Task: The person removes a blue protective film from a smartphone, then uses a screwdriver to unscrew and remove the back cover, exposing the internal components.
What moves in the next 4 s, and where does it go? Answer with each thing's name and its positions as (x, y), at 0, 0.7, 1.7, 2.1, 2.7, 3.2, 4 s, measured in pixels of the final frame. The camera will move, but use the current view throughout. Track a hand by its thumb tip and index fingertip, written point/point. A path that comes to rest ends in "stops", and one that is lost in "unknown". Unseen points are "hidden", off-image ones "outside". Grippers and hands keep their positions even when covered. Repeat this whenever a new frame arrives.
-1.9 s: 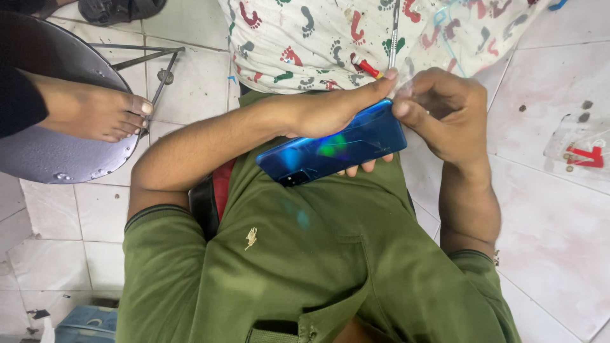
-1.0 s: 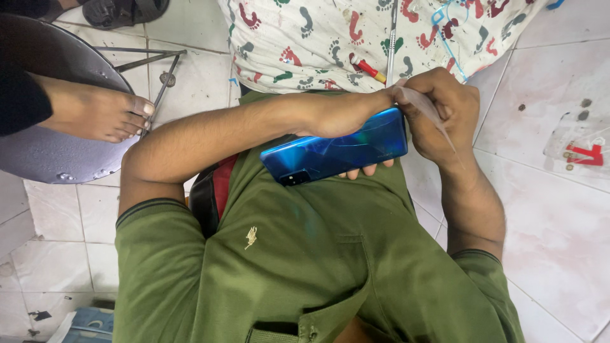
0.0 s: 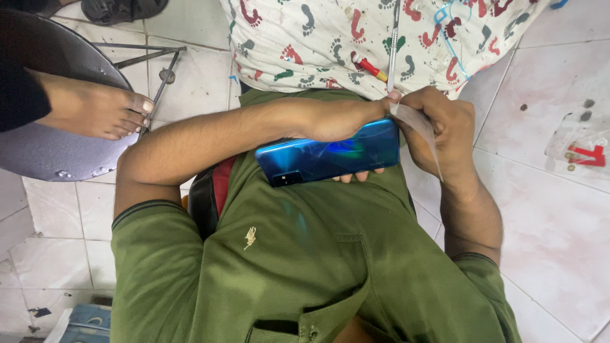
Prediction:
blue smartphone: (328, 153) (327, 153) (330, 146) (325, 83) (333, 84) (335, 82) (332, 88)
translucent plastic pry card: (419, 133) (415, 124) (412, 127) (400, 114) (419, 124) (418, 137) (415, 151)
phone back cover, blue outside and black inside: (328, 155) (327, 155) (330, 148) (325, 83) (331, 86) (333, 84) (330, 90)
left hand: (393, 96)/(374, 168) (393, 103)/(381, 166) (391, 80)/(383, 146) (293, 40)/(313, 37) (340, 50)/(337, 40) (334, 46)/(334, 37) (333, 57)/(332, 48)
right hand: (391, 107)/(401, 112) (398, 111)/(401, 114) (393, 93)/(395, 95) (401, 93)/(406, 94) (385, 133)/(387, 135) (399, 118)/(389, 122) (381, 135)/(383, 134)

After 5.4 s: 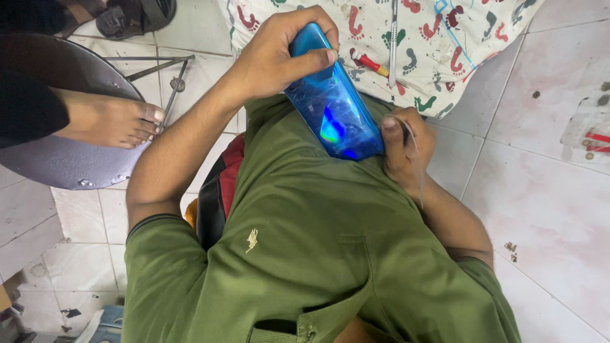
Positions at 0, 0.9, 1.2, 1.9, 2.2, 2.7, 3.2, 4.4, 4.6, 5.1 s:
blue smartphone: (332, 93) (330, 97) (333, 97) (324, 104) (332, 107) (329, 111) stops
translucent plastic pry card: (415, 152) (415, 149) (411, 154) (414, 172) (421, 158) (413, 173) (415, 162) (397, 165) (384, 152) (421, 158)
phone back cover, blue outside and black inside: (330, 95) (328, 99) (331, 99) (323, 106) (331, 109) (328, 113) (332, 114) (331, 116) (333, 122) (330, 117)
left hand: (330, 60)/(329, 49) (325, 64)/(324, 53) (328, 66)/(326, 53) (321, 71)/(317, 58) (328, 75)/(322, 60) (323, 81)/(321, 69) (332, 84)/(331, 68) (334, 89)/(331, 73) (344, 98)/(337, 75) (328, 90)/(324, 72)
right hand: (389, 121)/(388, 125) (390, 125)/(387, 130) (380, 122)/(386, 126) (380, 136)/(386, 140) (394, 118)/(387, 131) (381, 139)/(385, 141) (373, 132)/(379, 133) (372, 143)/(384, 145) (373, 120)/(379, 134) (379, 154)/(386, 153)

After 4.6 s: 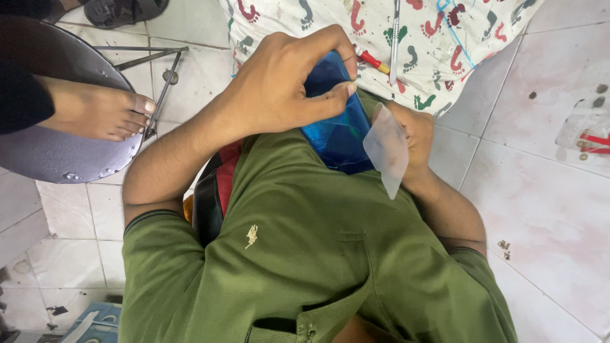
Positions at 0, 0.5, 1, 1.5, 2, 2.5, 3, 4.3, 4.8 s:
translucent plastic pry card: (386, 150) (423, 157) (396, 138) (409, 125) (374, 157) (404, 111) (409, 136) (405, 112) (412, 133)
left hand: (349, 94)/(343, 70) (333, 86)/(329, 66) (335, 81)/(333, 62) (347, 86)/(343, 65) (340, 82)/(334, 66) (345, 91)/(343, 70) (340, 88)/(335, 70) (355, 97)/(357, 70) (354, 95)/(357, 74)
right hand: (376, 117)/(381, 131) (381, 152)/(387, 151) (383, 135)/(389, 129) (380, 121)/(379, 124) (377, 125)/(384, 135) (392, 97)/(386, 118) (376, 140)/(377, 136) (384, 96)/(380, 106) (376, 117)/(379, 130)

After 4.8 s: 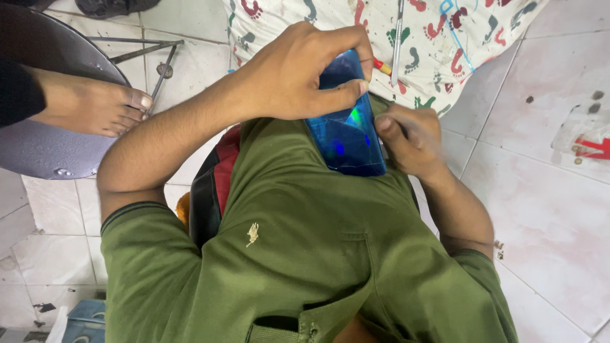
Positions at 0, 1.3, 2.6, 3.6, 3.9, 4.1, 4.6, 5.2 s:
blue smartphone: (347, 115) (377, 128) (334, 79) (404, 77) (399, 89) (392, 114) (386, 155) (386, 162)
translucent plastic pry card: (415, 133) (451, 79) hidden hidden hidden hidden hidden hidden
phone back cover, blue outside and black inside: (346, 117) (376, 130) (334, 79) (411, 100) (401, 112) (401, 146) (400, 185) (397, 192)
left hand: (358, 94)/(361, 72) (391, 125)/(397, 68) (282, 39)/(304, 38) (373, 116)/(394, 49) (357, 134)/(393, 71) (353, 154)/(392, 88) (347, 182)/(402, 124) (347, 189)/(400, 128)
right hand: (378, 116)/(380, 130) (449, 38)/(436, 69) (345, 122)/(383, 55) (398, 105)/(421, 118) (396, 108)/(440, 91) (405, 145)/(435, 116) (411, 162)/(437, 149) (432, 153)/(438, 154)

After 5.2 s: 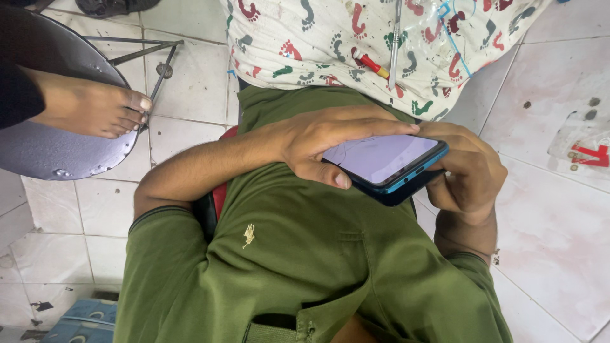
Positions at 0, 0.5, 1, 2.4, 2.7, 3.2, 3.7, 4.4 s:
blue smartphone: (384, 161) (379, 156) (380, 156) (385, 155) (384, 156) (386, 131) (369, 162) (368, 161)
phone back cover, blue outside and black inside: (396, 191) (388, 192) (390, 192) (388, 195) (385, 200) (380, 175) (370, 204) (364, 209)
left hand: (345, 187)/(399, 127) (339, 177)/(394, 125) (339, 177)/(394, 129) (341, 172)/(398, 133) (339, 171)/(396, 134) (336, 151)/(385, 122) (335, 185)/(366, 141) (327, 181)/(366, 143)
right hand: (430, 152)/(436, 153) (388, 186)/(403, 165) (388, 168)/(403, 151) (383, 176)/(395, 169) (383, 182)/(399, 175) (376, 170)/(376, 152) (370, 185)/(376, 168) (373, 183)/(375, 172)

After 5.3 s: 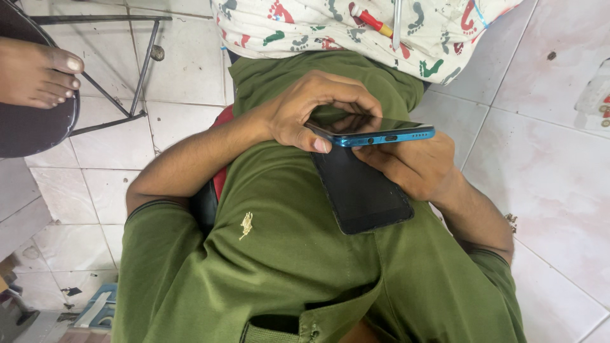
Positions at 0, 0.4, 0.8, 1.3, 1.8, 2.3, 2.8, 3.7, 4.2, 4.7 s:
blue smartphone: (370, 129) (367, 128) (371, 128) (371, 125) (370, 118) (370, 113) (369, 105) (359, 97) (357, 94) (355, 88)
left hand: (321, 149)/(371, 118) (320, 147)/(369, 120) (328, 147)/(370, 120) (328, 145)/(372, 118) (326, 141)/(372, 114) (326, 141)/(372, 114) (325, 134)/(373, 109) (317, 126)/(376, 103) (314, 120)/(372, 106) (317, 116)/(371, 96)
right hand: (364, 157)/(360, 150) (362, 154)/(357, 151) (364, 155)/(359, 154) (364, 159)/(357, 154) (360, 161)/(358, 157) (361, 161)/(358, 158) (362, 161)/(356, 158) (360, 163)/(356, 159) stops

